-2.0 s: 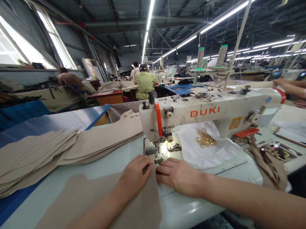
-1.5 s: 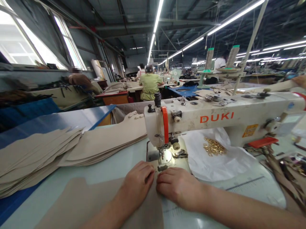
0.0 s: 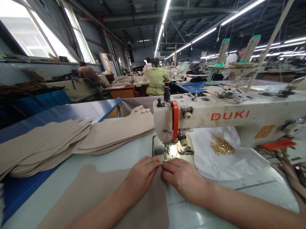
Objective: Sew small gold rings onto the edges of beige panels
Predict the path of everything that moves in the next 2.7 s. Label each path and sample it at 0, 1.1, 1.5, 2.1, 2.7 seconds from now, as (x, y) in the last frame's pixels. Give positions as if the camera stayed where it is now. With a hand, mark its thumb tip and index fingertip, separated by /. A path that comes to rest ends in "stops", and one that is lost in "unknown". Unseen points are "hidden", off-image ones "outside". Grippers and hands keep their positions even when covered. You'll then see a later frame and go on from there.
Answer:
beige fabric panel: (110, 200) (130, 172) (128, 179) (126, 176) (129, 171)
left hand: (158, 166)/(163, 167) (166, 150)/(169, 152) (166, 152)/(169, 153) (162, 160)/(168, 155) (162, 157)/(167, 152)
right hand: (163, 179)/(165, 179) (171, 161)/(171, 161) (171, 164)/(170, 163) (170, 170)/(171, 169) (169, 166)/(170, 166)

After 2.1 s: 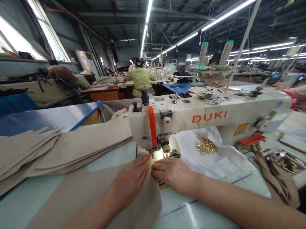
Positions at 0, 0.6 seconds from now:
beige fabric panel: (100, 197) (104, 191)

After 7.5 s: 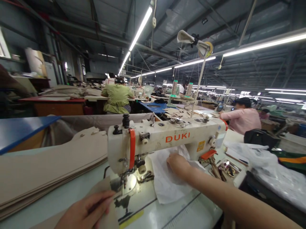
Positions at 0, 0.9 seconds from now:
beige fabric panel: (88, 213) outside
left hand: (111, 201)/(114, 199) (111, 209)/(114, 208)
right hand: (165, 167)/(167, 163) (142, 193)/(144, 188)

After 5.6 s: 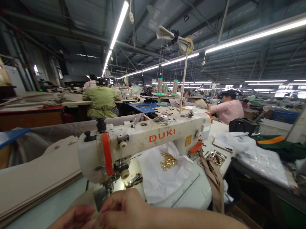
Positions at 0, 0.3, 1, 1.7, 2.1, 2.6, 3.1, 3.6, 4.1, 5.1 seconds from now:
beige fabric panel: (84, 210) outside outside outside hidden hidden hidden hidden outside outside
small gold ring: hidden (99, 216) (98, 221) (94, 228) outside hidden hidden hidden hidden hidden
right hand: (86, 226)/(95, 222) (91, 223)/(101, 221) (103, 220)/outside (109, 222)/outside outside outside (108, 221)/outside outside outside outside

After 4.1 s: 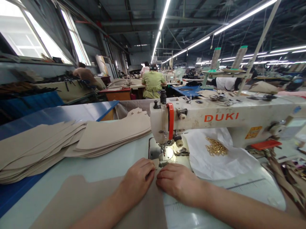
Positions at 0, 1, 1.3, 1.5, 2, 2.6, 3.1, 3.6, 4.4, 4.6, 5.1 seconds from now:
beige fabric panel: (105, 205) (105, 202) (106, 201) (106, 202) (104, 205) (111, 197) (122, 175) (125, 173) (123, 171) (124, 176) (121, 180)
left hand: (153, 169)/(155, 176) (155, 168)/(157, 174) (155, 168)/(158, 173) (156, 168)/(157, 174) (155, 171)/(159, 174) (158, 167)/(164, 168) (163, 154)/(168, 156) (162, 153)/(167, 154) (163, 153)/(166, 154) (161, 156)/(166, 154) (159, 163)/(165, 157)
right hand: (159, 188)/(159, 188) (159, 189)/(159, 188) (158, 189)/(160, 188) (158, 189)/(160, 189) (159, 184)/(159, 182) (162, 179)/(164, 178) (167, 168)/(166, 166) (166, 163)/(166, 163) (166, 165)/(166, 164) (166, 165)/(165, 163) (166, 169)/(167, 168)

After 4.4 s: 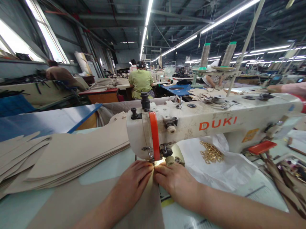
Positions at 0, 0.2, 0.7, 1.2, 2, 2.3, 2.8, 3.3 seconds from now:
beige fabric panel: (96, 207) (97, 215) (92, 222) (98, 205) (98, 209) outside (46, 186) (12, 123)
left hand: (151, 172)/(157, 171) (149, 175)/(156, 171) (147, 184)/(156, 174) (142, 182)/(154, 171) (145, 179)/(156, 168) (139, 197)/(152, 182) unknown
right hand: (156, 184)/(157, 183) (157, 184)/(155, 181) (157, 190)/(157, 188) (156, 187)/(156, 185) (156, 185)/(155, 182) (151, 206)/(152, 204) (151, 221)/(146, 217) (148, 221)/(138, 218)

